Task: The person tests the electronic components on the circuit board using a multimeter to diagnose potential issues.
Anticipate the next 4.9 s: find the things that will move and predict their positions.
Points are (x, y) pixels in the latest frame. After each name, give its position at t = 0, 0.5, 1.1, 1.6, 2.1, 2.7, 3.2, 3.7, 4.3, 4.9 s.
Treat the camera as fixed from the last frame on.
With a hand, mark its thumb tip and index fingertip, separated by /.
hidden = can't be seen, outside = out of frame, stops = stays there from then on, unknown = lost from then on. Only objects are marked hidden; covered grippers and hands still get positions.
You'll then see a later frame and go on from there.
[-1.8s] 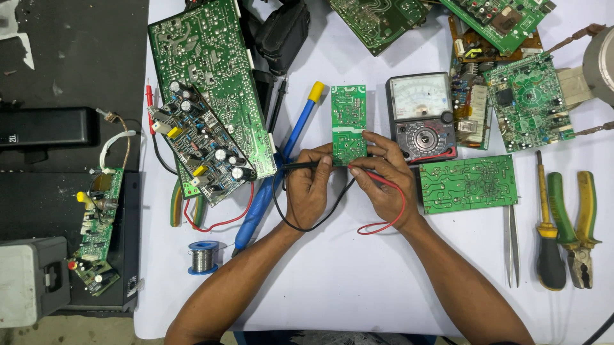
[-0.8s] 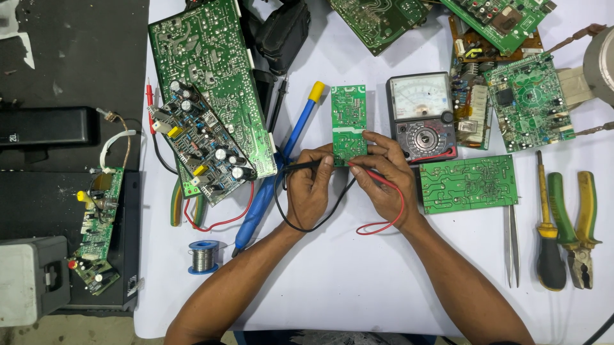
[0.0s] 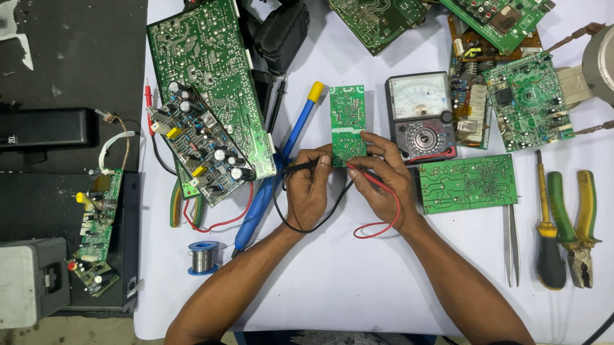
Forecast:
black multimeter probe: (303, 167) (304, 166) (303, 166) (303, 166) (304, 166) (304, 167) (307, 169) (306, 169) (317, 171) (317, 170)
red multimeter probe: (373, 178) (370, 178) (369, 177) (369, 178) (369, 177) (375, 176) (372, 173) (379, 173) stops
left hand: (323, 153)/(330, 158) (323, 154)/(330, 158) (321, 154)/(330, 158) (322, 154)/(330, 156) (323, 155)/(329, 155) (324, 153)/(331, 151) (329, 155)/(336, 152) (329, 155)/(335, 151) (339, 158)/(344, 151) (339, 158)/(345, 150)
right hand: (352, 168)/(350, 160) (351, 169)/(347, 160) (350, 169)/(349, 161) (350, 168)/(349, 161) (349, 166)/(349, 158) (357, 167)/(356, 157) (354, 164)/(354, 154) (362, 162)/(362, 152) stops

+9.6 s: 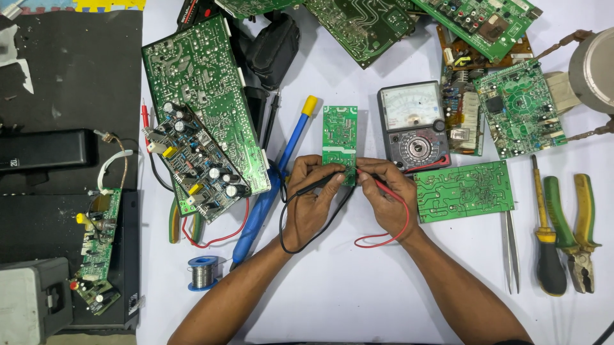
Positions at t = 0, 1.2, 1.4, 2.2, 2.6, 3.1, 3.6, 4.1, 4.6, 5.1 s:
red multimeter probe: (385, 187) (381, 182) stops

